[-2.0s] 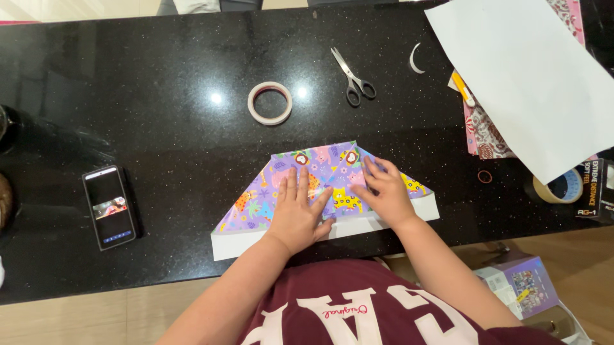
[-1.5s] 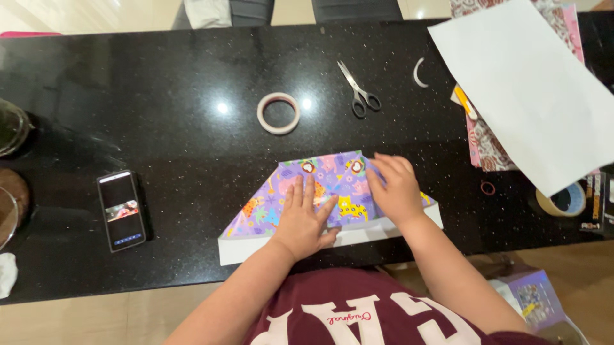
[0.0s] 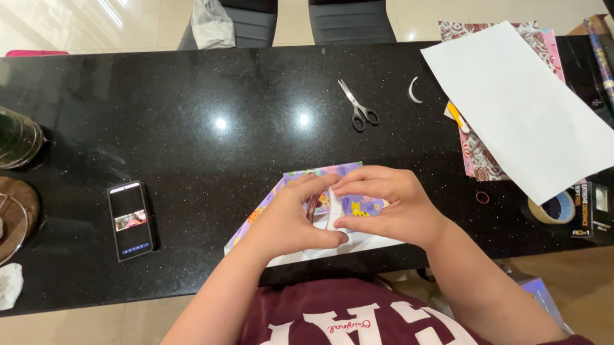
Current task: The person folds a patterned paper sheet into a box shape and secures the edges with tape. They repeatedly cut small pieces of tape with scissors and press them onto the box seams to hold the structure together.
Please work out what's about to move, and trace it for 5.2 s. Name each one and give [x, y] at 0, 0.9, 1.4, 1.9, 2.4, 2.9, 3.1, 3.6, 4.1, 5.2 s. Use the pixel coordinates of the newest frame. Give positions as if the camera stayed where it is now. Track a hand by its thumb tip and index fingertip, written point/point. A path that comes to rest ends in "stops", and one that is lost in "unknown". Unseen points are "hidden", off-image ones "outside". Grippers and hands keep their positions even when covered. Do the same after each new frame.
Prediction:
white double-sided tape roll: [329, 209] [335, 271] [312, 254] [279, 206] [284, 201] [294, 203] [293, 201] [251, 166] [241, 147] [241, 147]
black-handled scissors: [357, 106] [357, 106] [356, 113] [364, 126] [369, 171] [355, 186] [355, 185] [365, 139] [369, 137] [364, 124]
short straight strip of white tape: hidden hidden hidden hidden hidden hidden hidden [258, 115] [267, 120] [306, 171]
left hand: [343, 242]/[339, 180] [341, 331]/[361, 226] [325, 310]/[330, 194] [298, 256]/[297, 150] [293, 255]/[310, 150] [300, 258]/[324, 157] [298, 255]/[325, 158] [273, 192]/[259, 120] [228, 117]/[263, 125] [231, 148]/[298, 168]
right hand: [341, 224]/[336, 193] [366, 190]/[362, 195] [366, 137]/[373, 128] [373, 143]/[382, 141] [398, 204]/[394, 187] [367, 214]/[378, 198] [367, 211]/[382, 196] [366, 158]/[385, 154] [370, 155]/[381, 151] [318, 172]/[309, 175]

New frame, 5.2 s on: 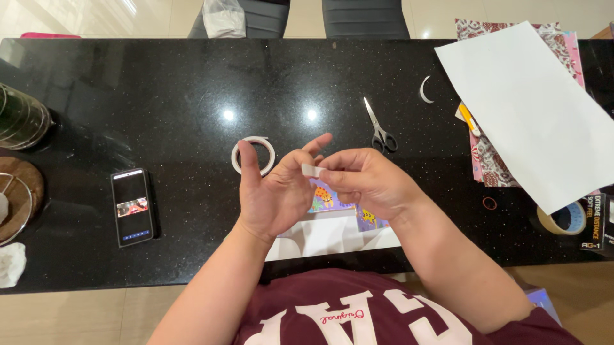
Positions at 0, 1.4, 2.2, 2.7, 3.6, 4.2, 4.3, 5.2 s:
purple animal-print wrapping paper: [331, 211] [327, 202] [330, 200] [330, 203] [329, 205] [319, 206] [285, 205] [320, 204]
short straight strip of white tape: [313, 171] [324, 212] [369, 163] [351, 164] [342, 172] [312, 161] [294, 177] [333, 200]
left hand: [238, 143]/[305, 168] [319, 269]/[321, 255] [317, 226]/[307, 190] [335, 235]/[320, 196] [333, 225]/[320, 202] [329, 236]/[327, 215] [329, 236]/[327, 219] [320, 234]/[318, 214]
right hand: [326, 172]/[316, 174] [335, 222]/[337, 214] [369, 185]/[370, 171] [354, 190]/[358, 174] [358, 206]/[353, 175] [327, 172]/[322, 169] [309, 181]/[305, 183] [338, 204]/[348, 197]

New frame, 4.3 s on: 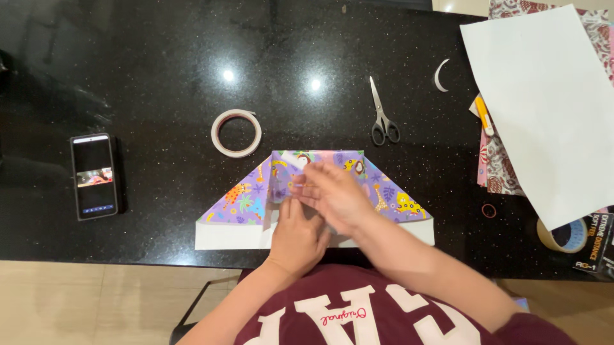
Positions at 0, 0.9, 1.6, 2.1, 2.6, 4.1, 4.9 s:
purple animal-print wrapping paper: [283, 190] [320, 192] [314, 195] [317, 192] [315, 194] [312, 192] [308, 191]
short straight strip of white tape: [296, 161] [332, 189] [336, 180] [334, 189] [341, 187] [337, 191] [334, 190]
left hand: [326, 227]/[326, 209] [316, 223]/[317, 203] [318, 226]/[342, 197] [317, 230]/[325, 203] [319, 228]/[336, 196] [321, 224]/[332, 192] [320, 224]/[330, 192]
right hand: [312, 168]/[306, 168] [337, 194]/[349, 187] [348, 173]/[350, 168] [346, 183]/[347, 178] [353, 181]/[350, 177] [348, 192]/[361, 175] [344, 193]/[358, 168]

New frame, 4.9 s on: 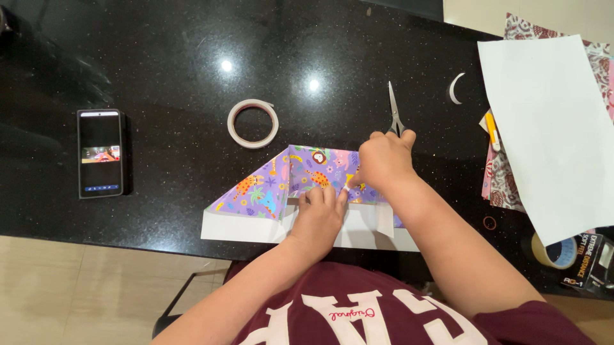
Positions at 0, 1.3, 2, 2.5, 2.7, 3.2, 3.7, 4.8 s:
purple animal-print wrapping paper: [319, 186] [327, 186] [332, 190] [333, 191] [332, 191] [331, 188] stops
short straight strip of white tape: [347, 186] [359, 179] [359, 179] [359, 179] [359, 179] [359, 179] [366, 171] [365, 170]
left hand: [328, 220]/[340, 188] [330, 221]/[344, 189] [327, 219]/[331, 185] [328, 217]/[329, 194] [332, 215]/[330, 194] [339, 215]/[338, 192] [331, 201]/[336, 186] [329, 201]/[336, 187]
right hand: [354, 190]/[370, 166] [398, 150]/[395, 148] [360, 195]/[358, 175] [363, 213]/[375, 181] [420, 214]/[418, 196] [340, 213]/[334, 205] [357, 185]/[361, 183] [361, 185]/[365, 181]

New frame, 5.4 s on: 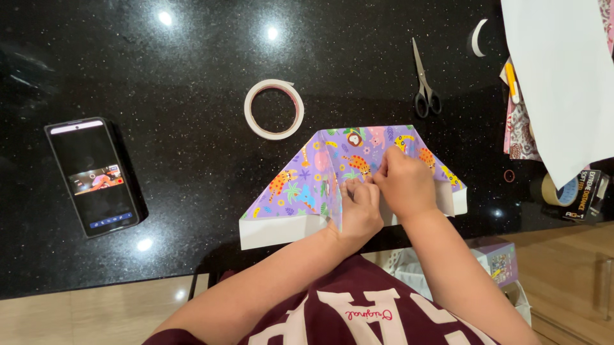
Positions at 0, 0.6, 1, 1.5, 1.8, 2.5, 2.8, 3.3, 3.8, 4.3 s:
short straight strip of white tape: [392, 157] [391, 159] [391, 155] [390, 154] [391, 151] [391, 155] [392, 152] [480, 113] [473, 123] [473, 123]
right hand: [377, 171]/[388, 168] [391, 166]/[403, 169] [384, 170]/[396, 174] [383, 169]/[394, 173] [382, 171]/[391, 172] [390, 171]/[391, 164] [386, 167]/[393, 163] [478, 127]/[478, 126] [429, 152]/[435, 123] [406, 161]/[403, 124]

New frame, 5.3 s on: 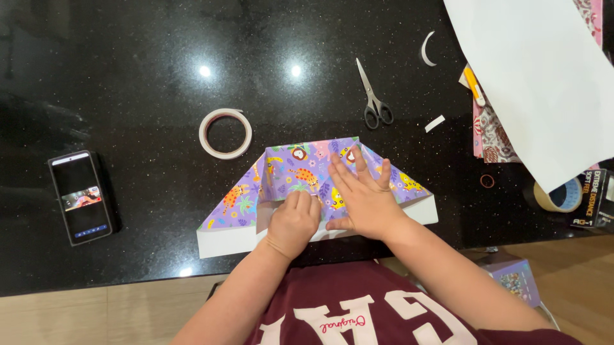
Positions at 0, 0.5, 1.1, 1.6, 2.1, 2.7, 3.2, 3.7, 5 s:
white double-sided tape roll: [225, 133] [225, 133] [225, 133] [225, 133] [225, 133] [232, 134] [236, 134] [283, 208] [300, 262]
black-handled scissors: [372, 98] [372, 98] [372, 98] [372, 98] [372, 98] [379, 105] [382, 108] [398, 111] [356, 210]
left hand: [311, 207]/[310, 199] [314, 209]/[320, 189] [324, 236]/[339, 211] [266, 188]/[260, 154] [299, 197]/[286, 162] [237, 163]/[231, 142] [258, 143]/[230, 117] [290, 211]/[287, 164] [297, 214]/[292, 213]
right hand: [325, 227]/[333, 164] [337, 207]/[349, 151] [390, 169]/[388, 153] [330, 172]/[323, 143] [327, 173]/[320, 145] [388, 122]/[395, 109] [382, 131]/[395, 121] [395, 129]/[391, 114] [393, 252]/[367, 213]

